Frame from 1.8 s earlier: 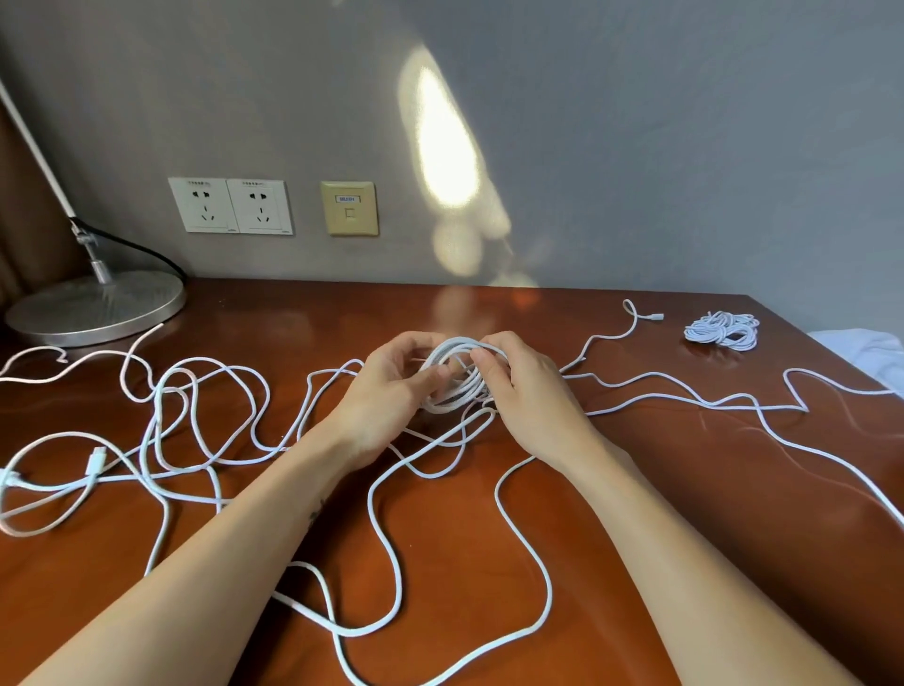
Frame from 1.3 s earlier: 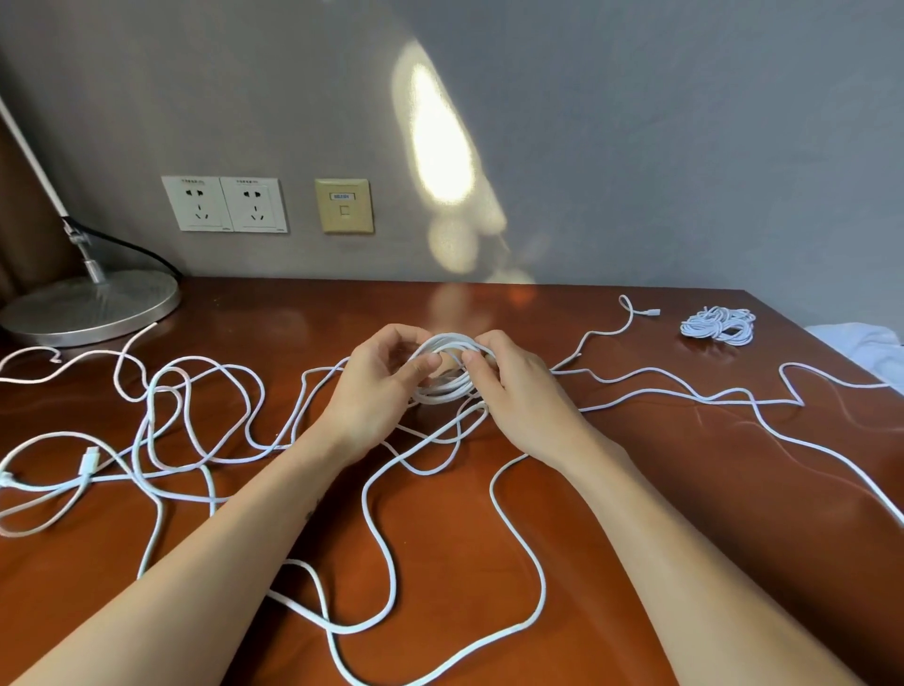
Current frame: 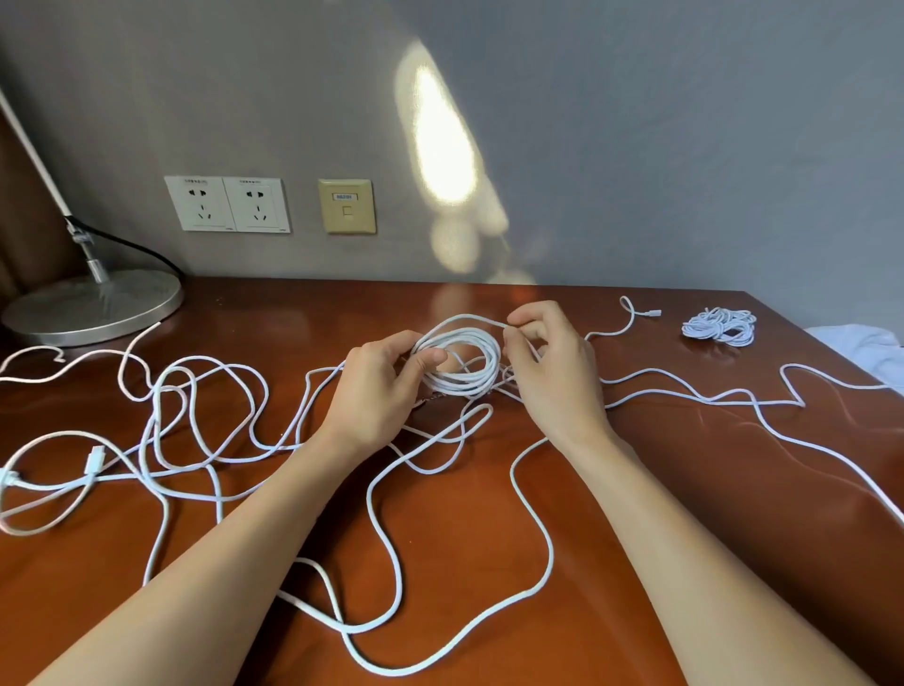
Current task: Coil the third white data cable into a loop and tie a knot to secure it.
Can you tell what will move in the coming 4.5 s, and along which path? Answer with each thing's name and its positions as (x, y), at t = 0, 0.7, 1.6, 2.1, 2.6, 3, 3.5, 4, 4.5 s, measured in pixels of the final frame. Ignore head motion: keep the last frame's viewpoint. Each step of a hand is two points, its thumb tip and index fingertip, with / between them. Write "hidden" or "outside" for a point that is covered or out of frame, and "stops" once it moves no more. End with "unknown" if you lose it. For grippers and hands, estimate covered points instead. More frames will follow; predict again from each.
thick white data cable coil: (459, 361) (405, 318) (383, 294) (377, 299) (360, 299) (381, 319) (438, 358) (476, 382) (492, 390)
left hand: (437, 344)/(438, 365) (383, 307)/(392, 339) (358, 289)/(371, 294) (352, 295)/(365, 309) (339, 295)/(355, 313) (355, 312)/(366, 335) (423, 337)/(418, 352) (460, 354)/(458, 375) (472, 368)/(454, 393)
right hand: (514, 330)/(511, 323) (450, 368)/(438, 377) (489, 364)/(460, 355) (490, 360)/(456, 331) (494, 376)/(435, 356) (447, 382)/(431, 361) (468, 343)/(454, 349) (512, 319)/(493, 336) (536, 321)/(513, 333)

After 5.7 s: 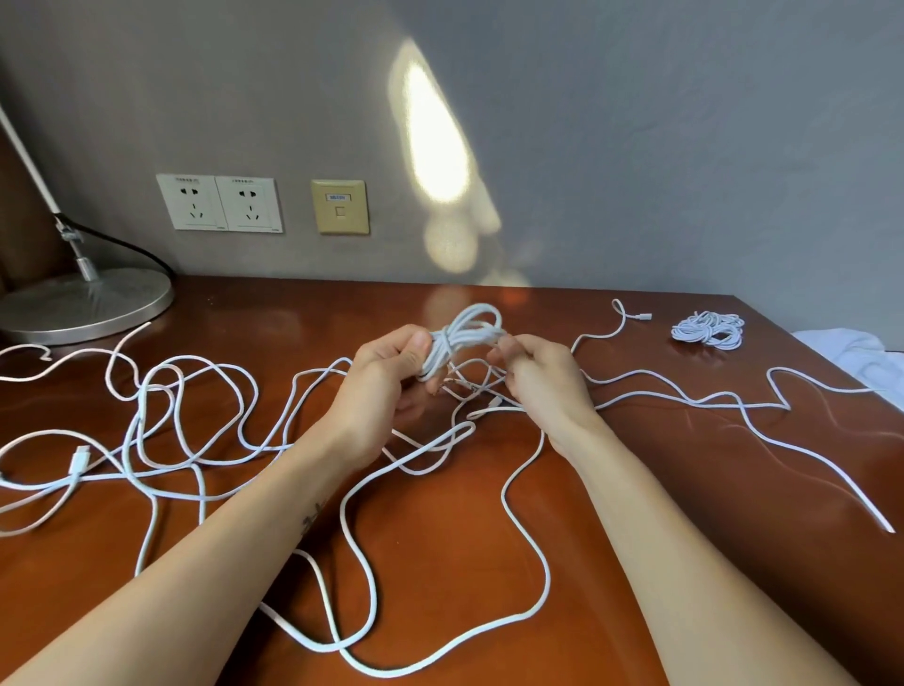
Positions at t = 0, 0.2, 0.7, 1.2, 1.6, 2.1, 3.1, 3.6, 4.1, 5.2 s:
thick white data cable coil: (452, 338) (435, 313) (421, 325) (427, 347) (452, 374) (473, 386) (472, 371) (443, 332) (441, 341) (435, 340)
left hand: (425, 340)/(436, 369) (404, 320)/(418, 347) (392, 320)/(409, 355) (405, 337)/(410, 368) (433, 352)/(429, 375) (455, 371)/(446, 390) (447, 356)/(464, 381) (419, 327)/(438, 382) (415, 331)/(435, 359) (410, 334)/(431, 365)
right hand: (509, 333)/(489, 361) (487, 347)/(472, 381) (440, 378)/(437, 413) (441, 377)/(426, 386) (472, 342)/(464, 350) (482, 328)/(473, 350) (480, 341)/(480, 347) (455, 358)/(446, 371) (458, 367)/(444, 366) (458, 354)/(455, 363)

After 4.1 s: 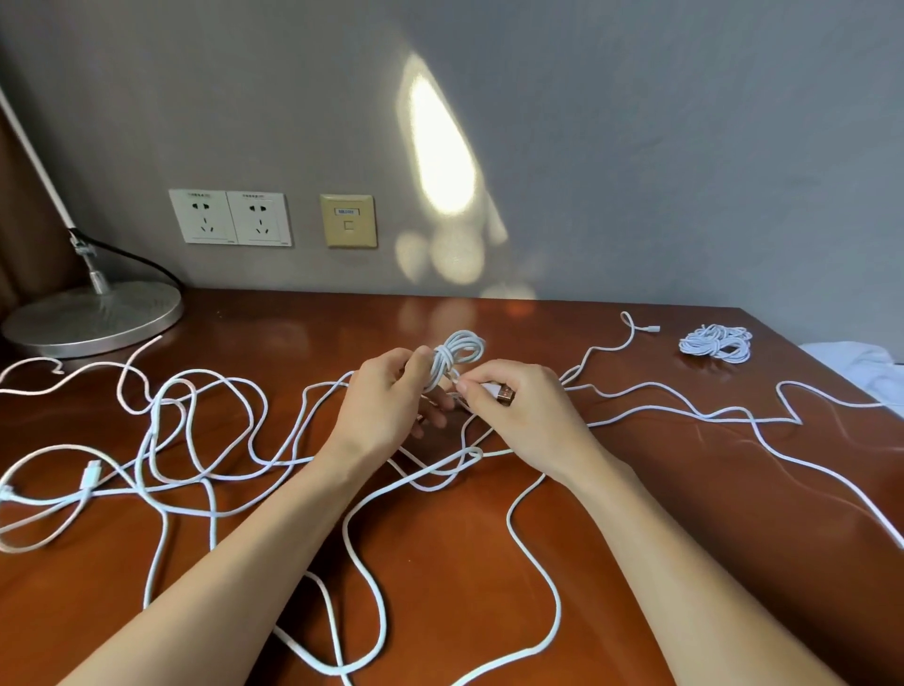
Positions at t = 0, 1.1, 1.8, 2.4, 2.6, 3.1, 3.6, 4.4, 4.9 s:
thick white data cable coil: (451, 355) (445, 354) (461, 363) (459, 367) (455, 372) (455, 375) (456, 377) (451, 380) (446, 376)
left hand: (425, 345)/(445, 373) (420, 348)/(442, 379) (439, 349)/(457, 365) (433, 355)/(456, 368) (434, 357)/(454, 373) (435, 356)/(455, 372) (437, 360)/(452, 377) (470, 400)/(472, 378) (464, 383)/(460, 373)
right hand: (468, 382)/(454, 380) (468, 368)/(465, 377) (470, 372)/(467, 390) (466, 373)/(467, 389) (465, 378)/(500, 373) (465, 380)/(479, 367) (470, 378)/(485, 373) (475, 372)/(476, 369) (479, 364)/(468, 343)

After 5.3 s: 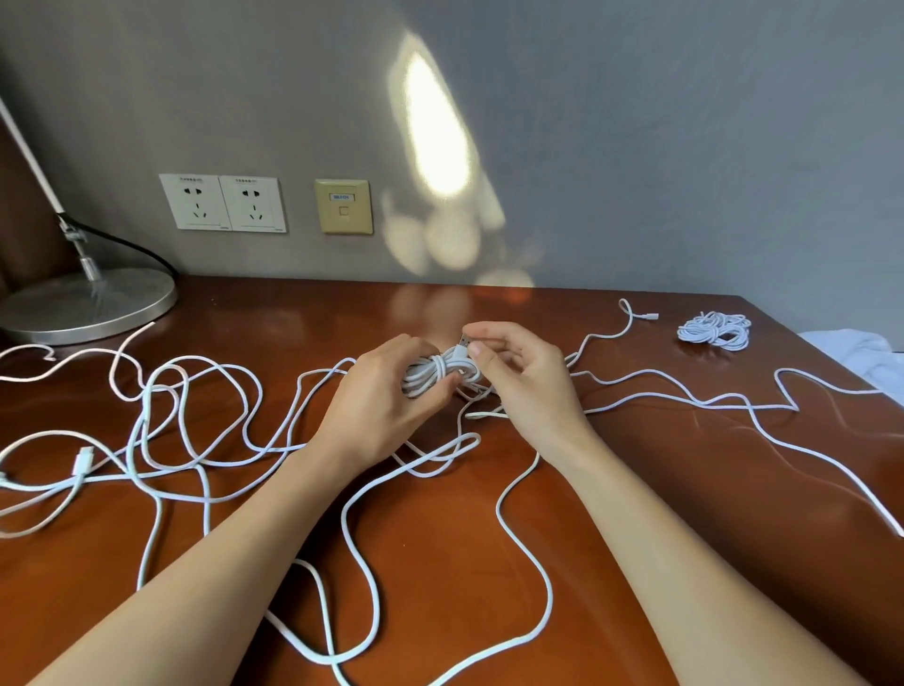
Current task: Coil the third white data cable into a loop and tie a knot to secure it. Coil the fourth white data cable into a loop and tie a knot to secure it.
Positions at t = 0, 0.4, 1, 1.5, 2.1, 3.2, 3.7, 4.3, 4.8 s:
thick white data cable coil: (441, 368) (446, 372) (448, 376) (442, 370) (456, 360) (697, 367) (707, 357) (706, 342) (715, 343)
left hand: (460, 372)/(442, 368) (469, 385)/(452, 368) (466, 385)/(451, 381) (460, 382)/(446, 373) (451, 369)/(448, 357) (690, 366)/(689, 348) (703, 351)/(691, 336) (697, 345)/(681, 331) (696, 333)/(686, 325)
right hand: (478, 346)/(467, 332) (475, 349)/(469, 336) (496, 351)/(482, 329) (470, 372)/(470, 342) (486, 361)/(488, 338) (742, 368)/(742, 350) (745, 356)/(747, 344) (744, 342)/(763, 329) (763, 352)/(758, 336)

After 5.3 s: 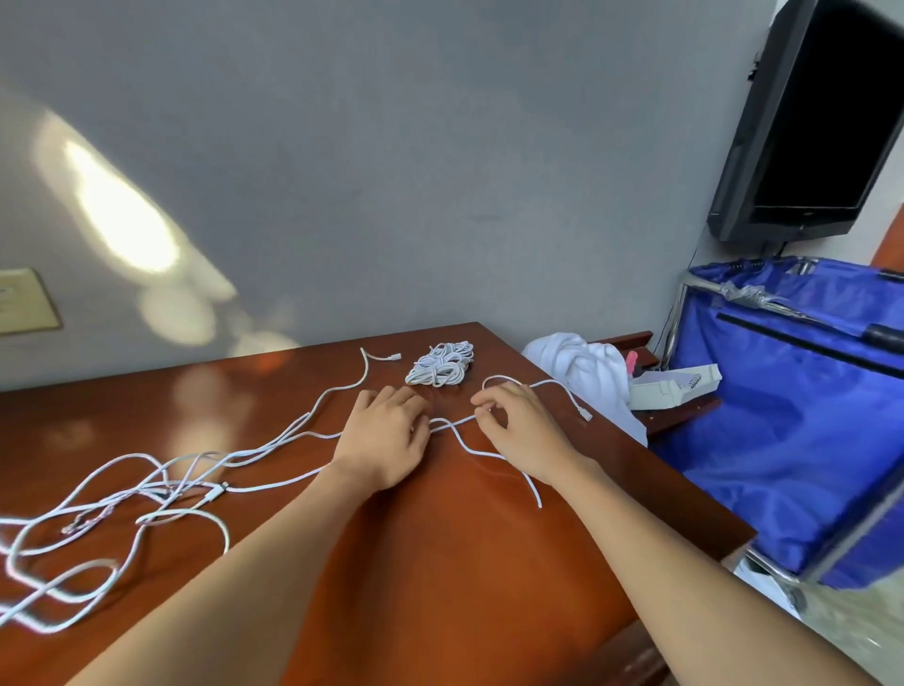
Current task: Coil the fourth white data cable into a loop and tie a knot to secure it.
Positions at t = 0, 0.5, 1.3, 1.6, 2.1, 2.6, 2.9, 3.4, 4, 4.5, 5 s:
long thin white data cable: (333, 389) (433, 414) (286, 396) (212, 380) (165, 426) (142, 414) (138, 408) (105, 435) (116, 439) (140, 487) (106, 541)
left hand: (425, 414)/(427, 417) (417, 416)/(416, 417) (217, 409)/(225, 427) (130, 419)/(124, 438) (46, 459)/(62, 470) (48, 449)/(68, 466) (19, 435)/(54, 440) outside outside outside outside
right hand: (481, 408)/(472, 401) (454, 428)/(447, 422) (272, 377)/(274, 381) (189, 362)/(185, 366) (133, 422)/(158, 378) (142, 433)/(164, 433) (159, 421)/(148, 428) (121, 453)/(100, 444) (125, 463)/(124, 464) (114, 487)/(88, 485) (58, 539)/(45, 540)

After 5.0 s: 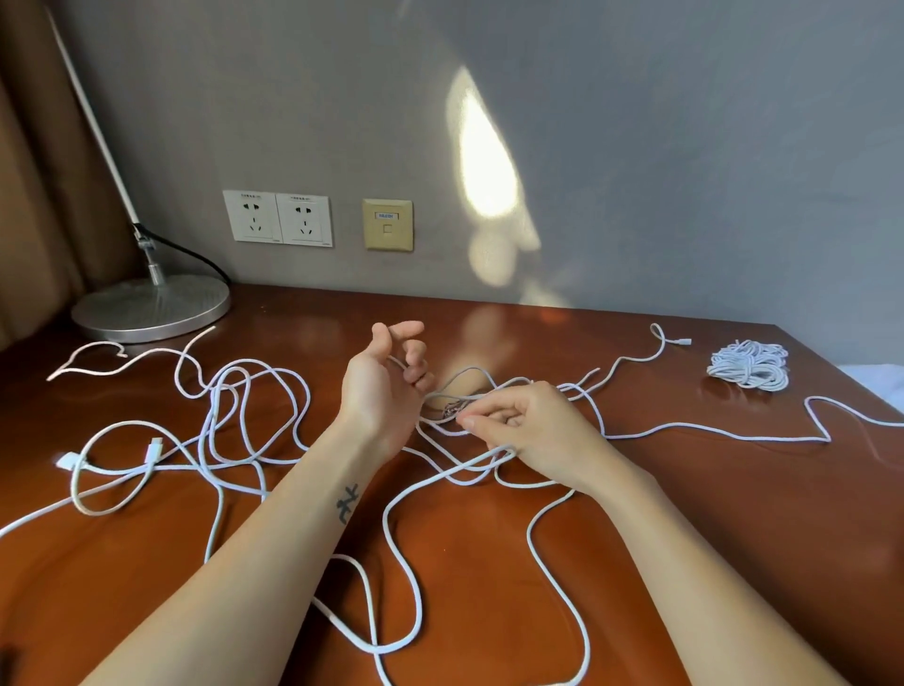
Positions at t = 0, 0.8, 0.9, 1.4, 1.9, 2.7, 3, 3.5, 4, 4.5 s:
long thin white data cable: (441, 427) (490, 364) (475, 368) (455, 335) (449, 365) (362, 344) (392, 348) (407, 364) (399, 369) (445, 348)
left hand: (383, 327)/(420, 331) (478, 358)/(477, 399) (484, 372)/(467, 409) (440, 343)/(448, 415) (382, 340)/(385, 354) (382, 330)/(408, 313) (419, 332)/(441, 312) (463, 375)/(464, 368) (455, 356)/(428, 407) (449, 357)/(446, 428)
right hand: (466, 417)/(455, 414) (512, 360)/(500, 357) (519, 354)/(503, 348) (522, 354)/(517, 366) (497, 379)/(502, 381) (492, 387)/(463, 368) (515, 369)/(494, 338) (517, 347)/(525, 322) (516, 364)/(509, 333) (511, 356)/(511, 355)

